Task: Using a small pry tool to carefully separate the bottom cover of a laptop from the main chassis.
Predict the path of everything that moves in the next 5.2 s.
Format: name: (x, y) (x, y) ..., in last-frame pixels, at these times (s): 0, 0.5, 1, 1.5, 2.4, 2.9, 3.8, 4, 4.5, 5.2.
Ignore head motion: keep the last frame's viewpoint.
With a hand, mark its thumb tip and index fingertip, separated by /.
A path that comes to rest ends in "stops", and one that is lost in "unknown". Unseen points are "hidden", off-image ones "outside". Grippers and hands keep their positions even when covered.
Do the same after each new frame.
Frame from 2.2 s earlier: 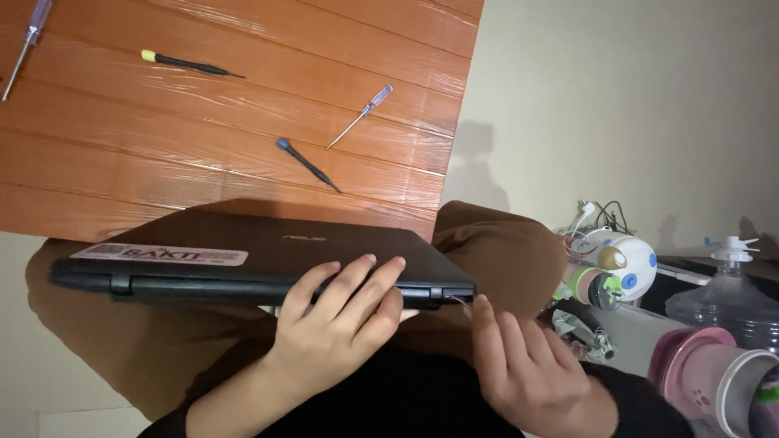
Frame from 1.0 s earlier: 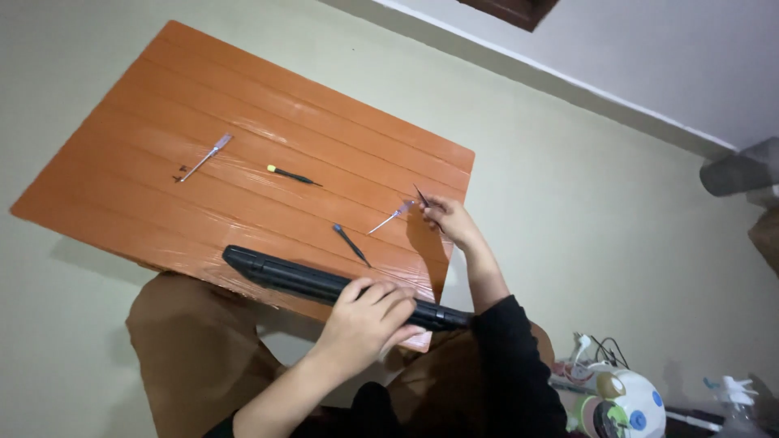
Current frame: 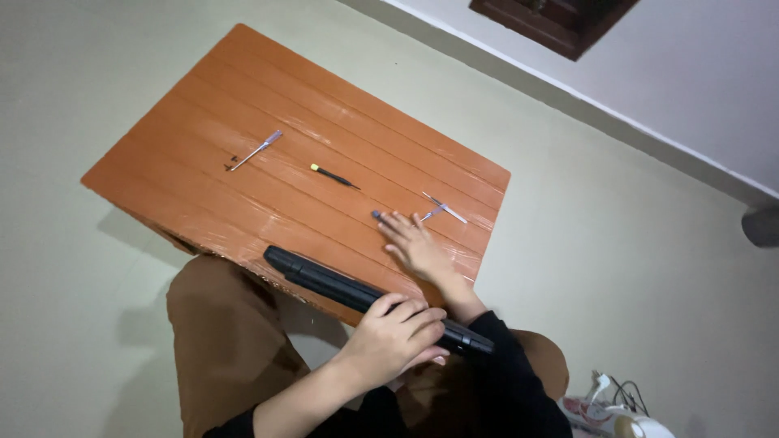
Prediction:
black laptop: (371, 301) (367, 307) (376, 288) (396, 267) (372, 289) (377, 284) (362, 290) (365, 281) (368, 275) (361, 256)
left hand: (446, 351)/(439, 325) (430, 358)/(442, 317) (424, 330)/(415, 285) (419, 255)/(388, 230) (409, 241)/(399, 230) (411, 241)/(411, 222) (281, 328)/(265, 296) (286, 322)/(278, 291) (284, 315)/(277, 284) (325, 275)/(316, 262)
right hand: (385, 249)/(380, 226) (432, 249)/(427, 230) (464, 307)/(454, 281) (418, 333)/(416, 303) (370, 351)/(367, 337) (368, 341)/(362, 333) (360, 343)/(352, 324) (358, 339)/(353, 314) (360, 327)/(357, 318) (365, 289)/(357, 279)

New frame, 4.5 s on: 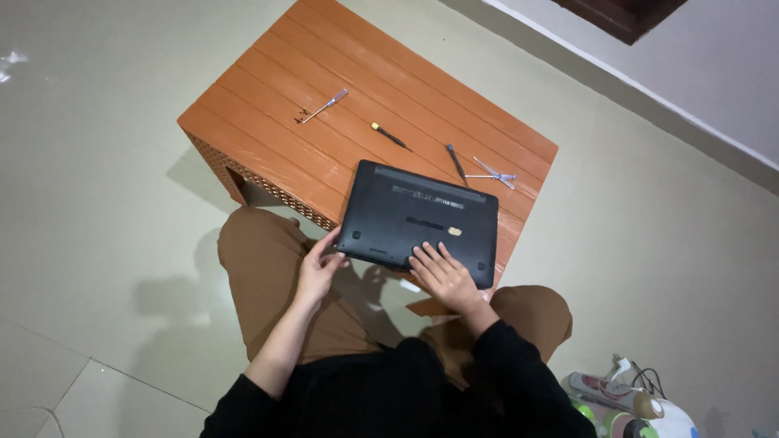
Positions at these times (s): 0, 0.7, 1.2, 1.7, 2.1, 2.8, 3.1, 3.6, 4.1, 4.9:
black laptop: (421, 224) (421, 200) (426, 195) (427, 196) (428, 197) (427, 200) (427, 202) (427, 201) (424, 204) (418, 207)
left hand: (341, 255)/(337, 227) (385, 217)/(373, 212) (399, 205)/(396, 198) (401, 211)/(398, 205) (401, 215)/(398, 210) (398, 219)/(395, 212) (397, 219)/(394, 213) (413, 215)/(391, 213) (420, 209)/(410, 212) (432, 217)/(406, 209)
right hand: (412, 267)/(412, 258) (428, 221)/(422, 212) (439, 203)/(427, 194) (442, 194)/(433, 187) (444, 190)/(437, 185) (449, 186)/(439, 181) (446, 190)/(440, 185) (438, 204)/(428, 193) (435, 205)/(428, 195) (499, 246)/(496, 224)

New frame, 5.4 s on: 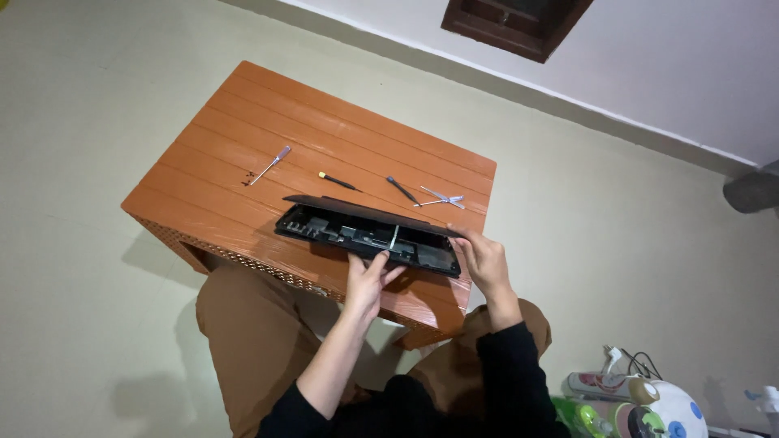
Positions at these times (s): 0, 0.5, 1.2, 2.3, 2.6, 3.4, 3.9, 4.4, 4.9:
left hand: (388, 253)/(367, 243) (386, 260)/(367, 246) (379, 268)/(365, 254) (385, 284)/(372, 270) (387, 280)/(381, 271) (380, 270)/(370, 280) (265, 233)/(267, 225) (280, 231)/(280, 230) (296, 239)/(291, 242)
right hand: (458, 238)/(448, 227) (460, 232)/(449, 223) (453, 239)/(446, 224) (448, 253)/(450, 231) (451, 263)/(451, 233) (452, 262)/(441, 239) (453, 253)/(439, 233) (459, 256)/(446, 236) (479, 249)/(460, 238)

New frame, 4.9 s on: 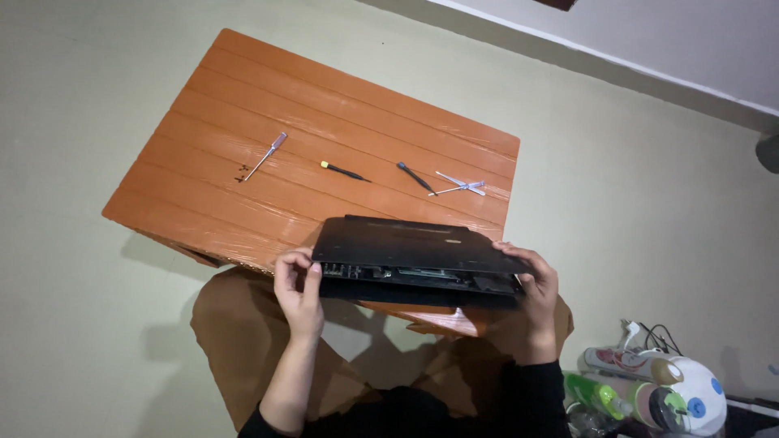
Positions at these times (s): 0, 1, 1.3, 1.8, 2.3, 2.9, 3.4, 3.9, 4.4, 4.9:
black laptop: (415, 259) (416, 258) (412, 255) (413, 250) (406, 242) stops
left hand: (318, 262)/(312, 265) (314, 255)/(318, 248) (393, 269)/(387, 247) (436, 271)/(436, 249) (439, 263)/(440, 241) (429, 283)/(434, 262) (428, 285)/(434, 267) stops
right hand: (527, 272)/(500, 251) (525, 258)/(501, 245) (523, 251)/(498, 241) (516, 248)/(498, 236) (445, 235)/(440, 225) (445, 227)/(447, 217) (445, 221)/(450, 217) (446, 217)/(447, 212) stops

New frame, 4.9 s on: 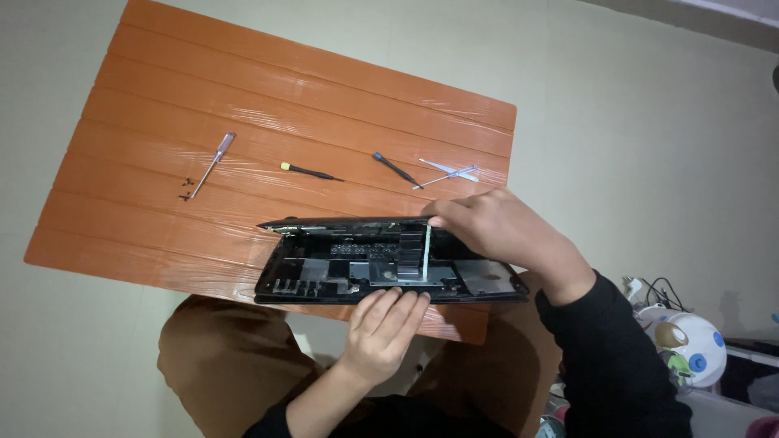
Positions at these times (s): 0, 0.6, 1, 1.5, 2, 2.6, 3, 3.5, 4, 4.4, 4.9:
black laptop: (387, 260) (386, 262) (388, 264) (389, 263) (399, 259) (396, 265) (394, 263) (399, 277) (396, 303) (396, 298) (385, 299)
left hand: (421, 314)/(426, 294) (418, 313)/(423, 292) (421, 313)/(424, 291) (430, 304)/(429, 286) (435, 305)/(431, 282) (442, 315)/(431, 278) (440, 308)/(429, 274) (439, 314)/(432, 284) (384, 354)/(353, 307) (202, 322)/(206, 310) (363, 356)/(336, 307)
right hand: (438, 226)/(436, 216) (436, 233)/(433, 222) (441, 236)/(436, 225) (436, 236)/(437, 231) (437, 233)/(437, 226) (442, 229)/(450, 230) (441, 228)/(443, 225) (440, 256)/(433, 240) (447, 276)/(440, 261) (451, 281)/(443, 267) (448, 289)/(442, 268)

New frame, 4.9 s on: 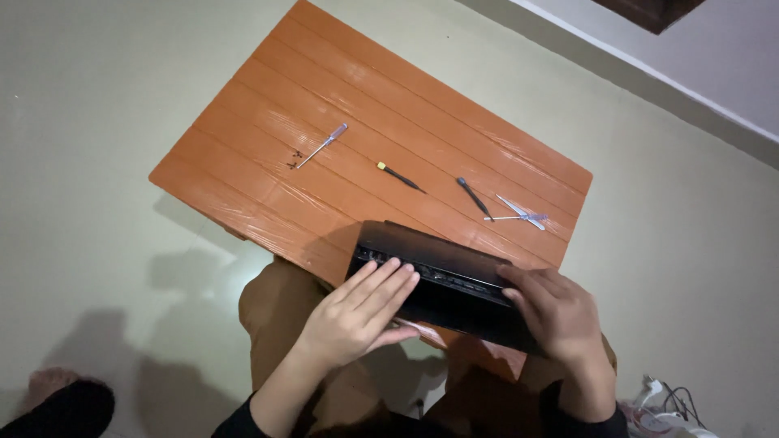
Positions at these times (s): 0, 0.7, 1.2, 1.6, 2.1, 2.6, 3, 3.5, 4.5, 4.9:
black laptop: (450, 282) (440, 270) (434, 268) (437, 265) (438, 260) (456, 258) (456, 258) (457, 259) (448, 258) (449, 258)
small clear purple-handled screwdriver: (517, 218) (517, 218) (517, 218) (517, 218) (517, 218) (517, 218) (514, 211) (596, 211) (545, 266) (539, 272)
left hand: (419, 327)/(412, 274) (412, 302)/(411, 278) (418, 273)/(405, 279) (435, 294)/(417, 277) (438, 285)/(408, 284) (440, 283)/(407, 287) stops
right hand: (508, 290)/(507, 270) (505, 272)/(509, 257) (499, 265)/(504, 250) (502, 258)/(506, 245) (503, 257)/(507, 243) (572, 208)/(568, 202) (525, 215)/(524, 206) (613, 231)/(617, 219) (550, 264)/(540, 270) (572, 293)/(558, 301)

